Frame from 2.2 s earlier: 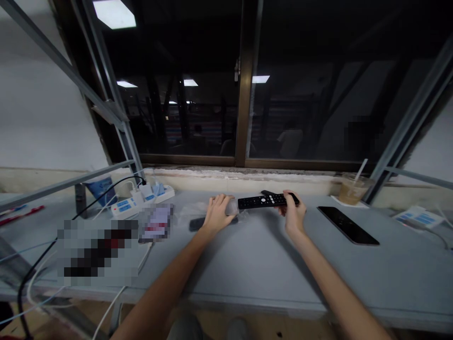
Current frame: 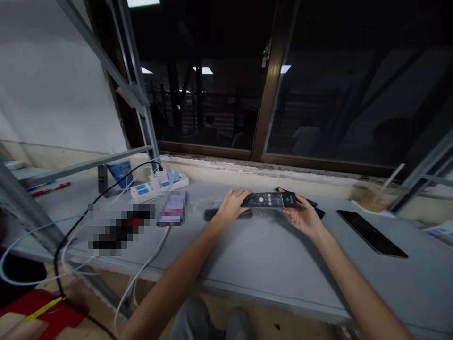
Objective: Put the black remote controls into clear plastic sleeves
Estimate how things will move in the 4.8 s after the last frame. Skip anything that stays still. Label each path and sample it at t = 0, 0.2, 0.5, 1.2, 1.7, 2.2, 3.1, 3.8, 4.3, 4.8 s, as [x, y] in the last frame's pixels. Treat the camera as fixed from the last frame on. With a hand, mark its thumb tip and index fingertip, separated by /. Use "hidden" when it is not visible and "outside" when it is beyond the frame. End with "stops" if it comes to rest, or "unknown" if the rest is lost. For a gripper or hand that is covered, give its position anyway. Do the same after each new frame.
black remote control: [268, 199] [259, 204] [245, 208] [239, 223] [238, 221] [236, 223] [244, 218] stops
black remote control: [301, 205] [301, 205] [301, 205] [301, 205] [301, 205] [301, 205] [292, 205] [290, 204] [287, 201] [280, 205]
clear plastic sleeve: [253, 201] [256, 205] [251, 210] [245, 222] [242, 222] [239, 222] [251, 218] stops
left hand: [252, 207]/[253, 196] [253, 210]/[258, 198] [264, 222]/[265, 203] [259, 227]/[264, 218] [268, 230]/[263, 221] [258, 224]/[242, 205] [225, 199]/[223, 196] [229, 196]/[232, 194] [243, 202]/[244, 194] [239, 207]/[244, 205]
right hand: [293, 195]/[277, 194] [283, 203]/[274, 196] [270, 209]/[266, 204] [274, 215]/[270, 208] [282, 212]/[279, 205] [293, 216]/[304, 206] [302, 208]/[303, 207] [292, 208]/[291, 202] [286, 203]/[285, 196] [285, 211]/[275, 205]

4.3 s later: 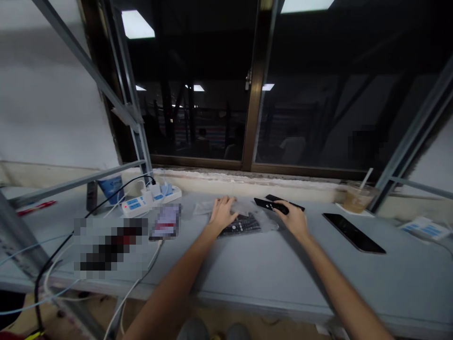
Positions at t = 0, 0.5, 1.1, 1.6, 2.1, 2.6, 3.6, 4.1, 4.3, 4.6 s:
black remote control: [276, 207] [270, 212] [270, 208] [271, 194] [271, 200] [270, 208] [242, 220] [258, 206] [253, 204] [243, 211]
clear plastic sleeve: [220, 207] [212, 212] [213, 210] [213, 210] [212, 209] [218, 214] [230, 218] [244, 207] [243, 207] [248, 211]
left hand: [236, 210]/[236, 203] [232, 216]/[237, 214] [231, 214]/[236, 203] [228, 209]/[240, 202] [228, 210]/[235, 207] [243, 217]/[246, 210] [252, 222]/[256, 214] [246, 214]/[244, 201] [242, 213]/[238, 205] [244, 218]/[242, 209]
right hand: [276, 209]/[275, 202] [276, 217]/[266, 212] [283, 218]/[266, 210] [284, 208]/[271, 202] [287, 197]/[287, 196] [282, 198]/[283, 199] [257, 212]/[247, 216] [280, 197]/[278, 211] [275, 201]/[269, 208] [265, 213]/[261, 208]

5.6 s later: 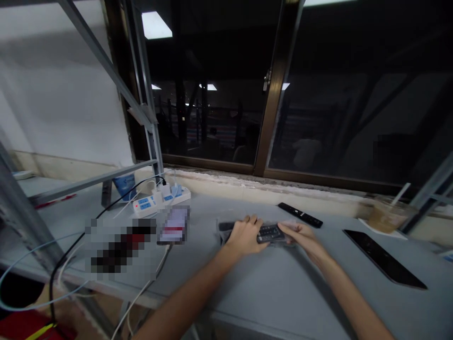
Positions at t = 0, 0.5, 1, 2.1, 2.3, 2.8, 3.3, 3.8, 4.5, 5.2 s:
black remote control: [258, 234] [258, 250] [256, 251] [252, 243] stops
black remote control: [300, 214] [300, 214] [300, 214] [300, 214] [302, 217] [303, 219] [301, 219] [301, 215] [280, 209] [284, 217]
clear plastic sleeve: [268, 233] [266, 248] [265, 250] [259, 244] stops
clear plastic sleeve: [230, 213] [230, 213] [230, 213] [222, 212] [222, 212] [233, 208] [245, 224] [243, 223] [238, 216] [242, 219]
left hand: [268, 244]/[262, 229] [274, 267]/[265, 246] [273, 243]/[251, 223] [222, 217]/[223, 217] [219, 213]/[220, 213] [219, 200]/[226, 199] [253, 232]/[253, 221] [248, 228]/[255, 227] [240, 214]/[245, 214] [249, 219]/[246, 210]
right hand: [277, 224]/[279, 230] [291, 216]/[284, 216] [293, 223]/[290, 220] [305, 228]/[309, 220] [305, 227]/[310, 221] [307, 225]/[311, 224] [308, 231]/[306, 220] [305, 218]/[304, 212] [296, 224]/[277, 218] [302, 215]/[298, 215]

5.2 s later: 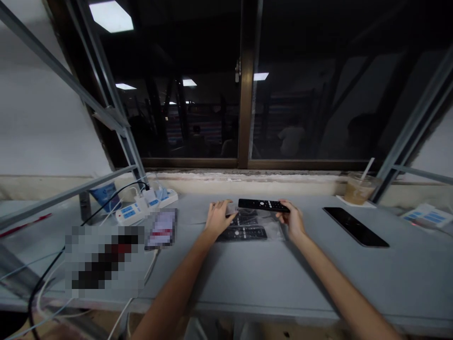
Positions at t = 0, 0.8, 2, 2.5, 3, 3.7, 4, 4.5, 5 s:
black remote control: [238, 221] [238, 221] [238, 221] [238, 221] [238, 221] [235, 218] [237, 211] stops
black remote control: [241, 233] [241, 233] [241, 233] [241, 233] [241, 233] [237, 228] [237, 220] stops
black remote control: [265, 205] [253, 217] [246, 209] [234, 219] [239, 250] [238, 241] [238, 231] stops
clear plastic sleeve: [240, 222] [240, 222] [240, 222] [240, 222] [240, 222] [242, 218] [243, 211] stops
clear plastic sleeve: [248, 233] [248, 233] [248, 233] [248, 233] [248, 233] [244, 228] [244, 220] stops
clear plastic sleeve: [225, 213] [228, 218] [239, 210] [242, 219] [248, 248] [244, 241] [244, 231] stops
left hand: [236, 212]/[233, 204] [246, 226]/[244, 221] [241, 219]/[237, 207] [247, 227]/[252, 204] [264, 262]/[265, 235] [260, 248]/[243, 216] [249, 218]/[241, 208] [215, 210]/[213, 209] [216, 211]/[213, 209]
right hand: [282, 201]/[280, 201] [271, 201]/[263, 207] [270, 203]/[261, 208] [257, 217]/[253, 209] [293, 199]/[288, 197] [253, 224]/[247, 214] [253, 222]/[250, 213] [272, 217]/[267, 213] [272, 217]/[268, 213]

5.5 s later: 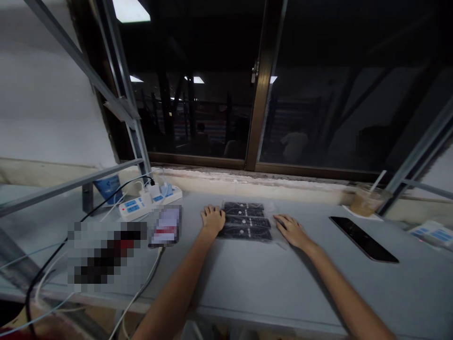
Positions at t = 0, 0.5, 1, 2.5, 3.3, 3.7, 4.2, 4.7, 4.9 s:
black remote in clear sleeve: [243, 206] [243, 206] [243, 206] [212, 204] [199, 200] stops
black remote control: [243, 212] [243, 212] [243, 212] [216, 208] [205, 205] stops
black remote control: [246, 222] [246, 222] [246, 222] [222, 213] [213, 208] stops
black remote control: [244, 232] [244, 232] [244, 232] [227, 220] [217, 215] [232, 224] [233, 224] [238, 223] [241, 225]
clear plastic sleeve: [249, 212] [249, 212] [249, 212] [220, 207] [210, 203] stops
clear plastic sleeve: [252, 222] [252, 222] [252, 222] [227, 211] [217, 206] stops
clear plastic sleeve: [251, 233] [251, 233] [251, 233] [234, 218] [223, 214] [239, 223] [240, 223] [245, 222] [247, 224]
left hand: [221, 212]/[217, 209] [221, 212]/[217, 209] [222, 209]/[216, 204] [241, 221]/[216, 206] [232, 219]/[230, 207] [246, 228]/[253, 218] [250, 228]/[246, 220] [255, 231]/[252, 218] [257, 233]/[254, 219]
right hand: [277, 223]/[273, 218] [277, 223]/[273, 217] [277, 224]/[273, 218] [274, 225]/[275, 218] [274, 226]/[263, 219] [273, 224]/[270, 219] [269, 218]/[267, 222] [269, 221]/[264, 223] [269, 222]/[266, 226]

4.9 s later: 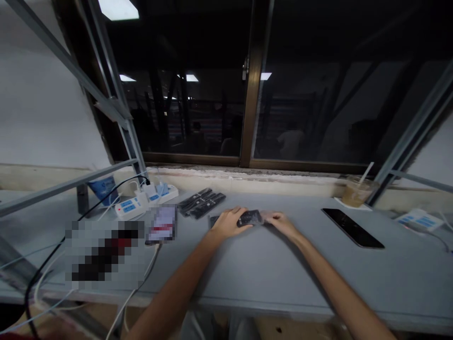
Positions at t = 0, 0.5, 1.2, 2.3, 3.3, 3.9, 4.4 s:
black remote control: [236, 220] [237, 218] [237, 214] [247, 215] [242, 220] stops
clear plastic sleeve: [242, 219] [242, 218] [240, 215] [216, 215] [243, 213] [251, 214] [249, 213]
left hand: [251, 227]/[249, 214] [253, 226]/[251, 212] [249, 223]/[250, 210] [233, 203]/[231, 197] [250, 219]/[244, 216] [233, 205]/[229, 214] [236, 199]/[234, 216]
right hand: [262, 217]/[260, 220] [264, 214]/[260, 219] [260, 220]/[256, 216] [265, 213]/[264, 211] [259, 214]/[260, 204] [269, 208]/[273, 199] [257, 218]/[255, 216]

